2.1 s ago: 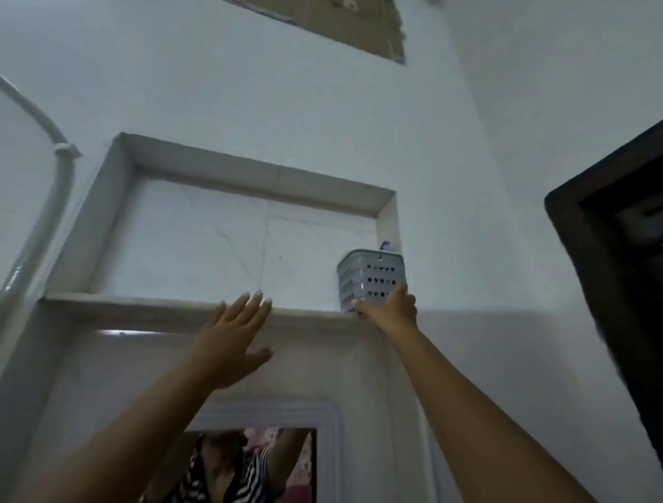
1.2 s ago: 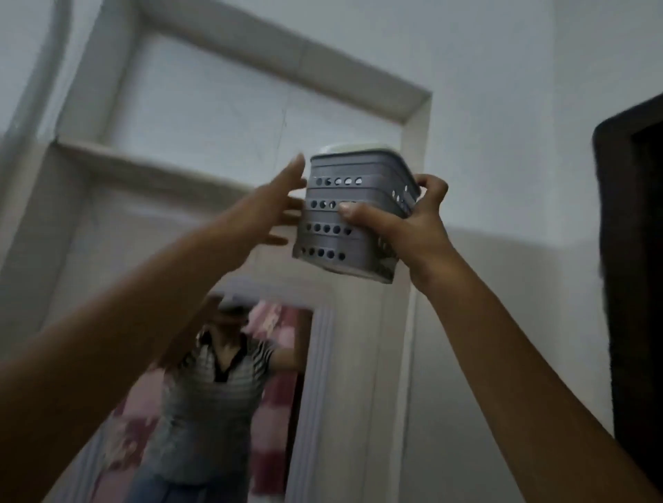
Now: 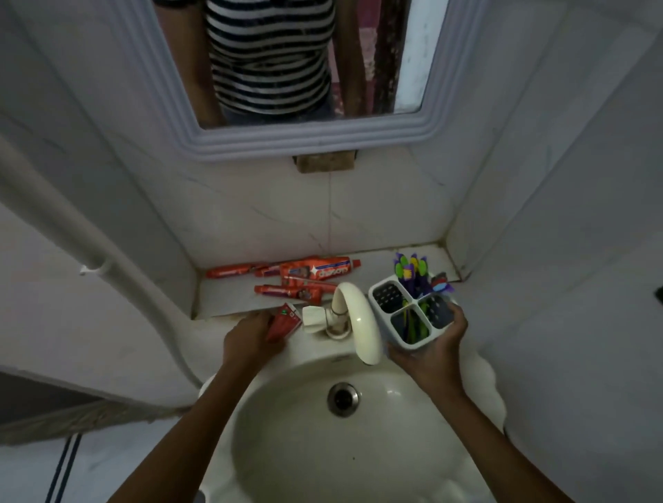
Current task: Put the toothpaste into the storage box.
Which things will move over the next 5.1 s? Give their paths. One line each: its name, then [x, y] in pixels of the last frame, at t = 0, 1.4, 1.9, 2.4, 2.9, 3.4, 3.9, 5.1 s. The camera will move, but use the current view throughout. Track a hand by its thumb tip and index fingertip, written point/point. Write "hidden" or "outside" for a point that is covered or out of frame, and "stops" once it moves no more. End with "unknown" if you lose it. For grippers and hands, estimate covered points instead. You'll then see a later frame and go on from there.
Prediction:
dark red toothpaste tube: [283, 324] [393, 296] stops
small red toothpaste tube: [290, 292] [297, 294] [318, 241] [410, 324] stops
small red toothpaste tube: [309, 283] [309, 283] [309, 283] [318, 285] [326, 286] [341, 240] [446, 308] [446, 308]
large red Closeup toothpaste tube: [321, 271] [321, 271] [321, 271] [321, 271] [321, 271] [321, 271] [321, 271] [369, 237]
left hand: [283, 340]/[276, 321] [280, 298]/[284, 287] [326, 259]/[320, 246] [392, 274]/[386, 262] [322, 295]/[307, 289] [339, 237]/[343, 224] [437, 282]/[442, 266] [349, 228]/[355, 227]
right hand: [384, 346]/[436, 299] [379, 346]/[450, 293] [381, 353]/[443, 294] [381, 349]/[447, 293] [384, 350]/[448, 295] [382, 350]/[444, 294] [383, 350]/[443, 296] [383, 346]/[454, 293]

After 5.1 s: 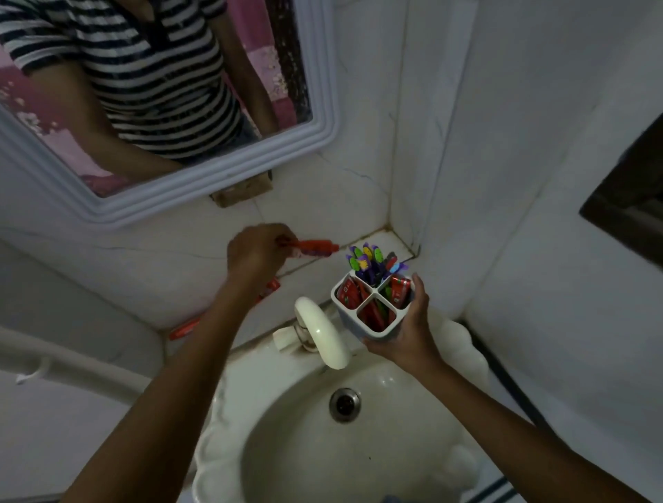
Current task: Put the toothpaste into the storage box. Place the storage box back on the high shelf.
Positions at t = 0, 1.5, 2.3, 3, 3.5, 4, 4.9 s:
gray perforated storage box: [372, 305] [374, 305] [376, 307] [374, 304] [375, 305] [381, 307] [408, 5]
large red Closeup toothpaste tube: [307, 248] [396, 288] stops
small red toothpaste tube: [267, 289] [266, 289] [356, 272] [385, 316] [385, 316] hidden hidden
small red toothpaste tube: [187, 328] [187, 328] [187, 328] [204, 323] [273, 275] [373, 313] hidden
left hand: [289, 244]/[295, 241] [275, 268]/[274, 258] [366, 287]/[355, 261] [226, 316]/[223, 300] [288, 281]/[273, 268] [373, 300]/[365, 283] outside
right hand: [357, 343]/[403, 273] [356, 345]/[397, 275] [356, 343]/[403, 277] [358, 343]/[401, 274] [362, 340]/[401, 273] [355, 341]/[402, 274] [368, 54]/outside

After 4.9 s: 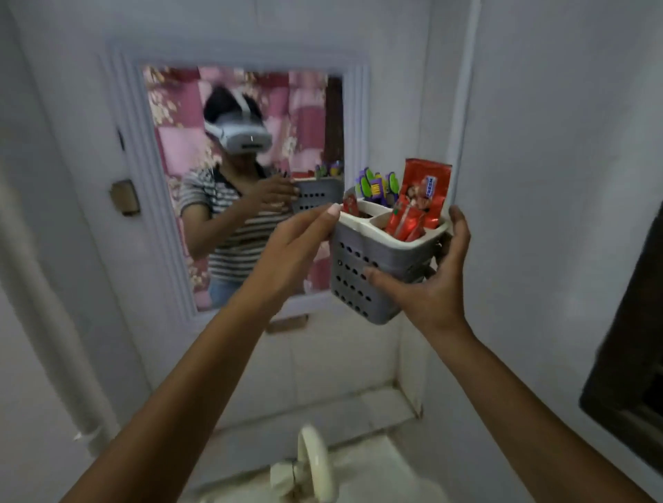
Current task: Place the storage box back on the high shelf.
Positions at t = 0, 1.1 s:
gray perforated storage box: [385, 259] outside
left hand: [339, 211]/[359, 218] outside
right hand: [368, 272]/[443, 207] outside

